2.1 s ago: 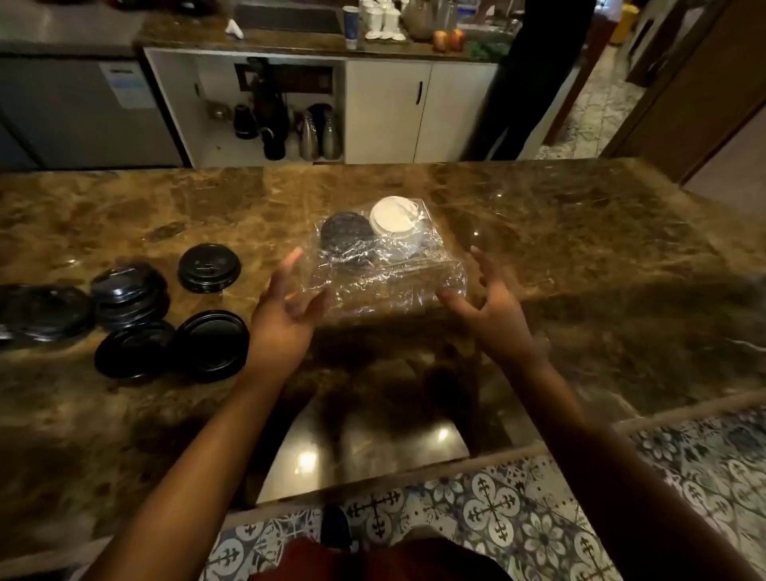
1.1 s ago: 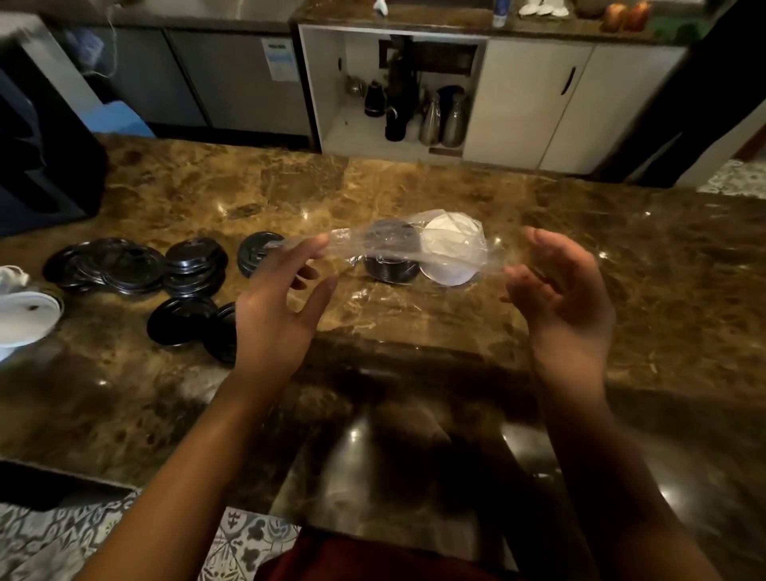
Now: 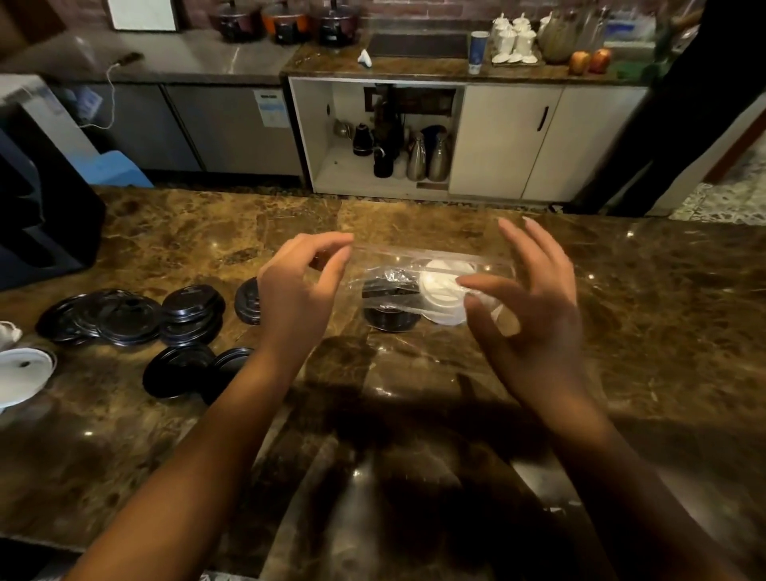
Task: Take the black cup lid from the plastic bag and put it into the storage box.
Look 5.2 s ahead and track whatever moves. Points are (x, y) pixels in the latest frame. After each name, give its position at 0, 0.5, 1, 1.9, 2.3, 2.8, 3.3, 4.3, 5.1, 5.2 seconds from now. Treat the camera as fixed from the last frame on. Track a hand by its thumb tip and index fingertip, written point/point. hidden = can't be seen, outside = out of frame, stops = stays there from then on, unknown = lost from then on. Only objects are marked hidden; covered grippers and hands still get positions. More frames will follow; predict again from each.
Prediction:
clear plastic bag: (421, 281) (398, 267) (417, 262) (425, 275) (426, 252) (403, 249) (441, 270) (434, 267) (413, 274) (411, 274)
stack of black cup lids: (391, 300) (391, 300) (391, 300) (391, 300) (391, 300) (391, 300) (391, 300) (391, 300) (376, 306) (376, 305)
left hand: (344, 250)/(347, 234) (324, 206)/(321, 203) (358, 212)/(369, 184) (388, 256)/(410, 226) (348, 220)/(400, 184) (368, 226)/(395, 183) (351, 277)/(323, 188) (374, 288)/(369, 256) (353, 294)/(353, 309) (355, 298)/(357, 302)
right hand: (465, 294)/(460, 281) (424, 323)/(431, 330) (457, 322)/(456, 323) (449, 282)/(465, 297) (454, 317)/(491, 271) (429, 271)/(416, 268) (392, 294)/(380, 264) (380, 315)/(367, 279) (388, 329)/(362, 298) (388, 326)/(362, 297)

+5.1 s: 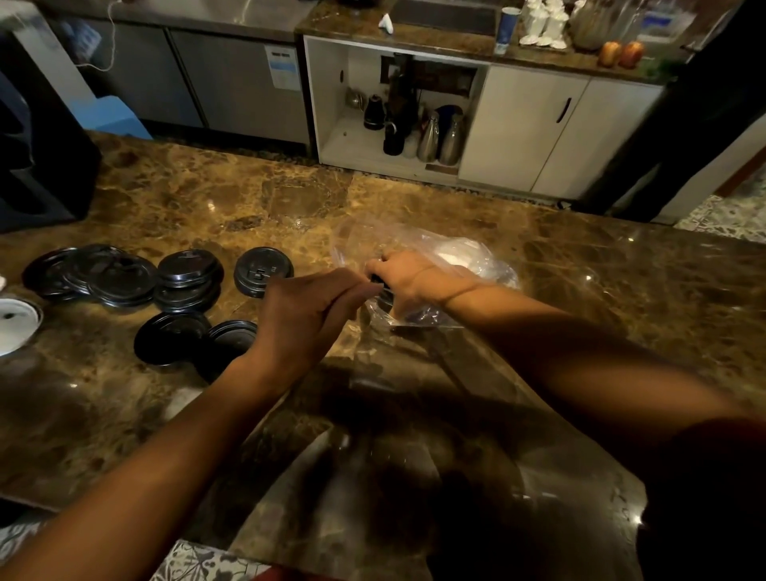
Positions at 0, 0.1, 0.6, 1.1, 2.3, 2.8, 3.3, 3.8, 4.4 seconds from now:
clear plastic bag: (429, 264) (427, 263) (447, 270) (452, 273) (432, 265) (430, 244) (452, 229) (471, 240) (471, 240)
stack of black cup lids: (383, 291) (383, 290) (395, 285) (398, 265) (454, 273) (473, 298) (407, 331) (190, 368) outside
left hand: (367, 279)/(364, 294) (368, 284)/(369, 287) (384, 277)/(350, 305) (373, 266)/(380, 244) (358, 249)/(380, 202) (378, 234)/(382, 187) (390, 245)/(369, 170) (297, 251)/(278, 172) (162, 377)/(147, 304)
right hand: (392, 316)/(368, 281) (392, 313)/(368, 280) (388, 314)/(371, 272) (395, 281)/(377, 234) (426, 308)/(412, 223) (413, 324)/(419, 154) (374, 337)/(407, 175) (340, 327)/(377, 215) (226, 368)/(216, 299)

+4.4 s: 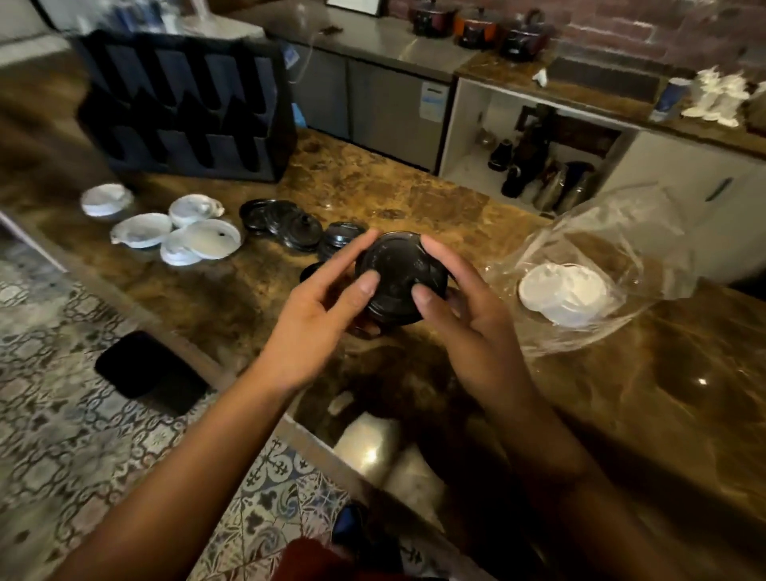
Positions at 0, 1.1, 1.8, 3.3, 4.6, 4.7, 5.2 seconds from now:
stack of black cup lids: (399, 278) (90, 187) (77, 89) (86, 63) (100, 78) stops
left hand: (376, 280)/(376, 231) (116, 201)/(108, 161) (93, 111)/(79, 78) (113, 92)/(121, 75) (128, 88)/(139, 82) (132, 87)/(140, 69) (199, 116)/(212, 91)
right hand: (417, 288)/(421, 240) (156, 224)/(178, 172) (121, 120)/(131, 90) (130, 88)/(140, 71) (161, 92)/(165, 92) (165, 92)/(168, 87) (232, 128)/(234, 108)

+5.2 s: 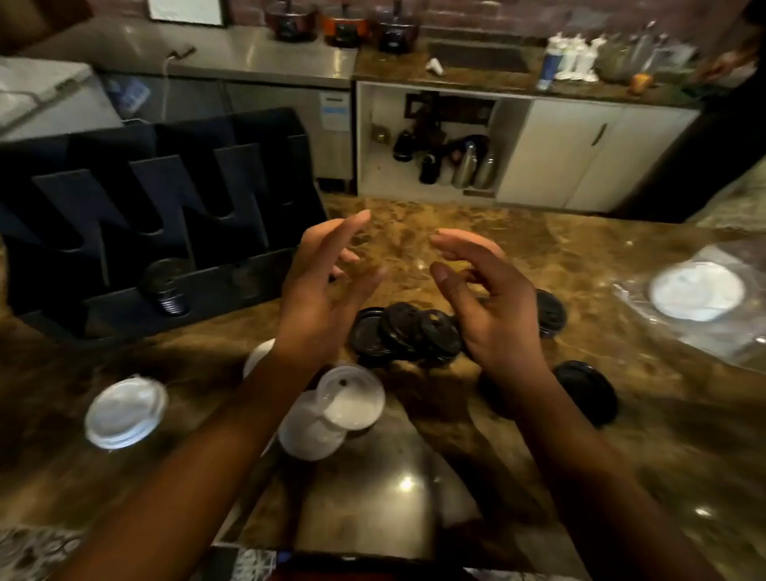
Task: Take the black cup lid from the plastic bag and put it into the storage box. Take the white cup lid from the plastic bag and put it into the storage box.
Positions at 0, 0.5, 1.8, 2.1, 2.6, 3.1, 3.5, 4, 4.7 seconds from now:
clear plastic bag: (700, 300) (700, 300) outside outside outside outside outside outside outside
stack of white cup lids: (697, 291) (697, 291) (697, 291) (697, 291) (705, 292) (693, 295) (710, 289) (722, 286) (699, 285)
left hand: (380, 263)/(364, 217) (515, 295)/(506, 247) outside outside outside outside outside outside outside
right hand: (439, 264)/(435, 237) (655, 321)/(671, 282) outside (755, 306)/(739, 275) (718, 331)/(709, 272) (711, 317)/(691, 268) (725, 304)/(730, 256) (726, 292)/(737, 262) (707, 313)/(703, 252)

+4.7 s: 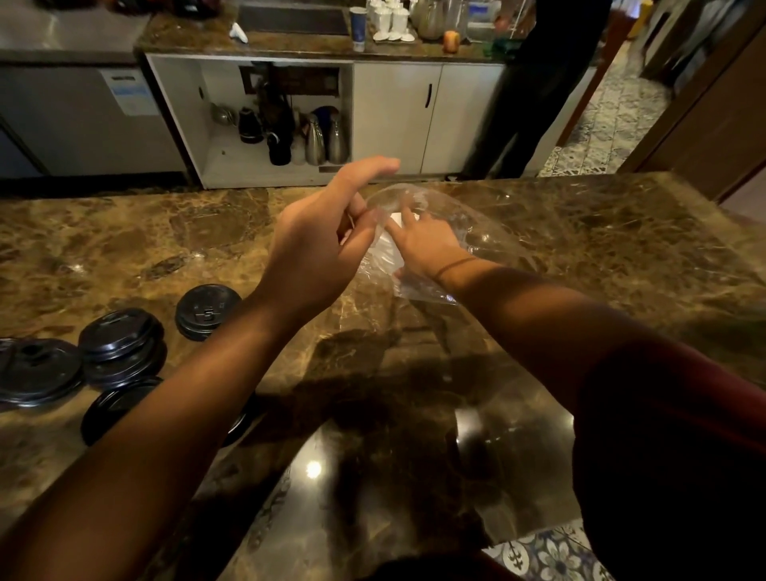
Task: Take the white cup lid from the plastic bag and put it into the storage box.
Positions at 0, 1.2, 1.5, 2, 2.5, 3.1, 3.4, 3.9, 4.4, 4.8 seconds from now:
clear plastic bag: (433, 240) (425, 239) (429, 240) (421, 233) (425, 231) (421, 230) (412, 230) (414, 229) (404, 223) (413, 226)
left hand: (375, 206)/(385, 152) (367, 191)/(374, 134) (371, 192)/(381, 134) (366, 184)/(375, 121) (370, 181)/(382, 123) (362, 178)/(373, 119) (350, 179)/(358, 120) (353, 172)/(359, 110) (349, 172)/(355, 105) (359, 173)/(366, 105)
right hand: (397, 274)/(383, 212) (395, 270)/(385, 221) (393, 272)/(391, 219) (391, 267)/(382, 208) (386, 270)/(371, 218) (384, 278)/(368, 227) (383, 276)/(369, 225) (380, 266)/(369, 223) (380, 270)/(370, 223) (380, 268)/(362, 206)

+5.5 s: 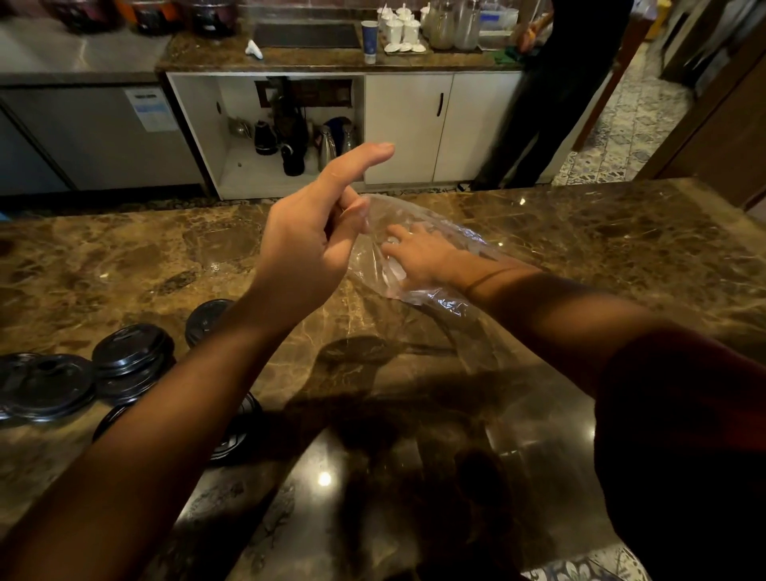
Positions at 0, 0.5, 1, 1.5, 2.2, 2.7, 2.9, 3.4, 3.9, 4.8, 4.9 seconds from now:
clear plastic bag: (419, 252) (401, 246) (418, 245) (427, 255) (411, 253) (402, 245) (404, 244) (419, 243) (448, 250) (415, 261) (402, 267)
stack of white cup lids: (401, 262) (397, 260) (406, 253) (407, 267) (402, 264) (401, 260) (396, 258) (386, 240) (431, 249) (450, 276) (439, 288)
left hand: (361, 200)/(369, 139) (342, 197)/(349, 140) (363, 198)/(368, 140) (379, 197)/(391, 135) (352, 201)/(362, 141) (344, 187)/(348, 126) (344, 192)/(346, 128) (355, 194)/(363, 125) (373, 191)/(388, 122) (338, 224)/(328, 152) (325, 241)/(312, 175)
right hand: (395, 290)/(378, 252) (396, 275)/(379, 238) (395, 277)/(386, 221) (400, 295)/(401, 232) (408, 293)/(394, 239) (402, 279)/(388, 232) (393, 286)/(389, 236) (373, 258)/(372, 203) (420, 270)/(431, 211) (424, 330)/(460, 223) (411, 349)/(453, 229)

